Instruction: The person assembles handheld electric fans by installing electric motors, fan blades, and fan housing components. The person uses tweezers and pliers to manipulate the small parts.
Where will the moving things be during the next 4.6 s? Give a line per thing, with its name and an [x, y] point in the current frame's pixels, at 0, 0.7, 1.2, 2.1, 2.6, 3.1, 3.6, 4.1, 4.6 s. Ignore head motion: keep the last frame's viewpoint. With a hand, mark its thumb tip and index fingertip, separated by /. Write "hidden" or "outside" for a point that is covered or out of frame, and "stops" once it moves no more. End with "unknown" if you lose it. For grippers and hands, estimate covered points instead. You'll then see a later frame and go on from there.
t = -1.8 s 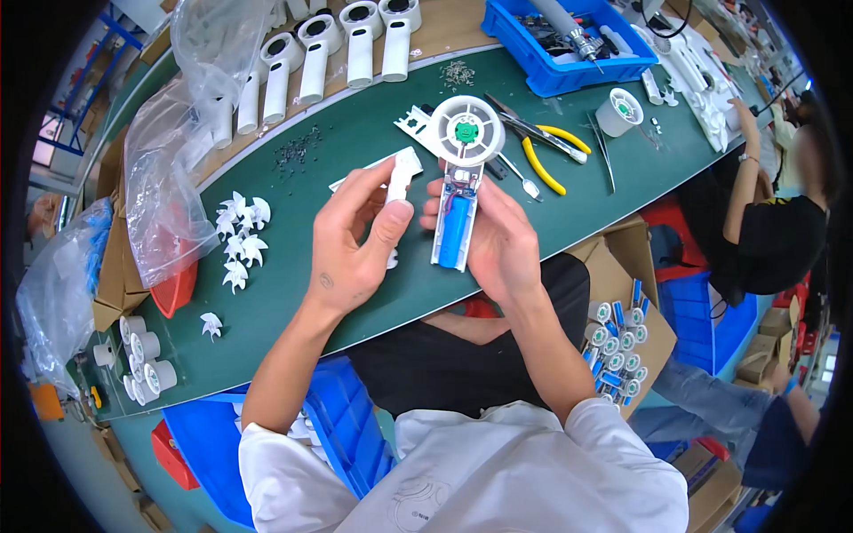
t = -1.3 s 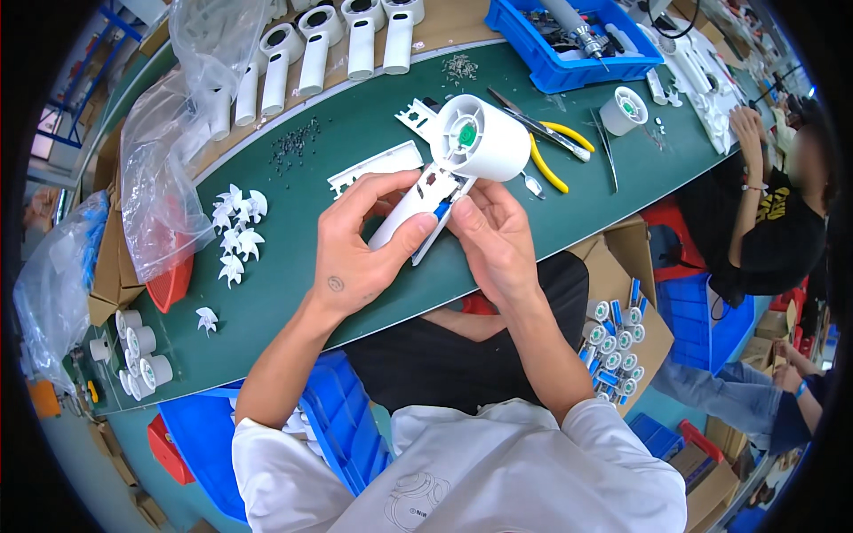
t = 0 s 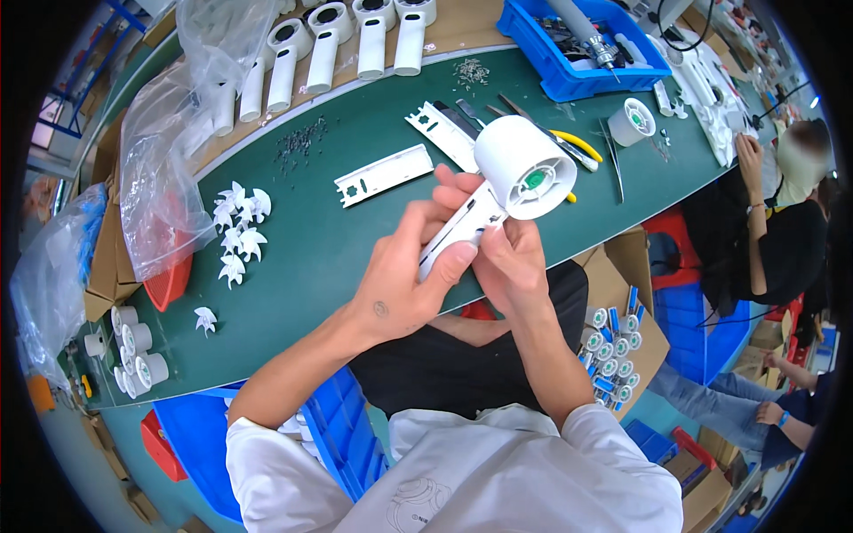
white handheld fan body with green motor: [501, 195] [467, 176] [405, 155] [441, 173] [405, 207] [399, 196] [396, 188] [406, 186] [397, 170]
white slotted handle cover: [460, 232] [449, 220] [402, 216] [443, 237] [438, 235] [434, 220] [422, 224] [427, 225] [418, 225]
left hand: [468, 246]/[454, 220] [446, 242]/[456, 218] [394, 214]/[429, 222] [396, 216]/[387, 172] [377, 238]/[369, 128] [379, 225]/[356, 129] [359, 180]/[352, 125] [428, 212]/[427, 174] [404, 184]/[411, 164]
right hand: [491, 225]/[461, 174] [467, 211]/[437, 174] [417, 185]/[384, 183] [440, 209]/[426, 180] [412, 237]/[406, 207] [412, 225]/[404, 206] [417, 247]/[404, 199] [425, 239]/[420, 187] [416, 250]/[420, 194]

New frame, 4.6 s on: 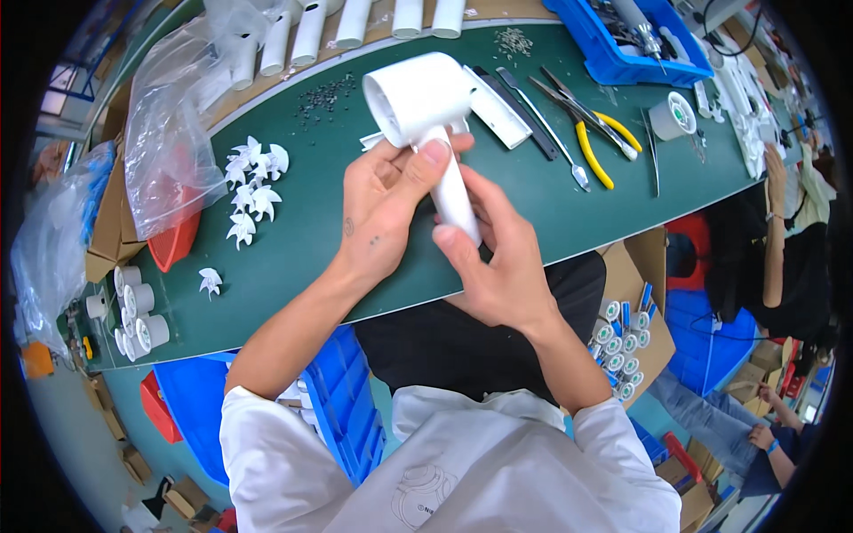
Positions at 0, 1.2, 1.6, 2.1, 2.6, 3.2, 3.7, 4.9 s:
white handheld fan body with green motor: [431, 131] [441, 126] [432, 124] [383, 103] [382, 92] [463, 131] [453, 122] [472, 81]
white slotted handle cover: [449, 192] [455, 185] [447, 181] [397, 150] [385, 139] [445, 198] [450, 185] [461, 139]
left hand: [440, 146]/[445, 127] [474, 180]/[462, 146] [463, 175]/[460, 155] [376, 116]/[417, 110] [354, 98]/[411, 90] [464, 191]/[456, 138] [478, 191]/[458, 136] [455, 201]/[442, 186]
right hand: [445, 219]/[452, 160] [460, 221]/[444, 180] [450, 217]/[439, 182] [494, 222]/[471, 198] outside [475, 176]/[475, 102] [479, 150]/[490, 86] [493, 109]/[504, 54]

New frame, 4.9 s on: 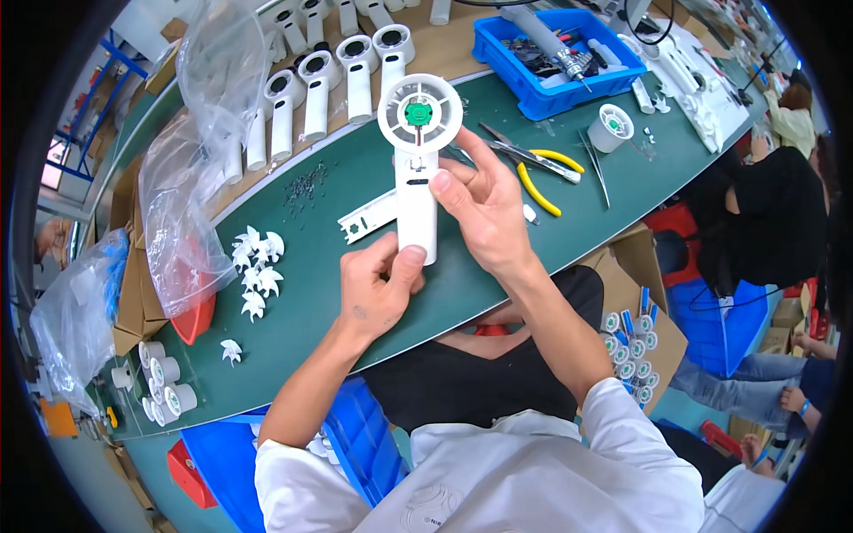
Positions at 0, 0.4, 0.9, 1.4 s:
white handheld fan body with green motor: [417, 156] [444, 141] [530, 131] [467, 160]
left hand: [425, 259]/[415, 247] [404, 249]/[412, 259] [442, 270]/[431, 225] [452, 294]/[451, 261]
right hand: [430, 182]/[437, 126] [457, 168]/[446, 119] [550, 215]/[462, 102] [480, 206]/[447, 176]

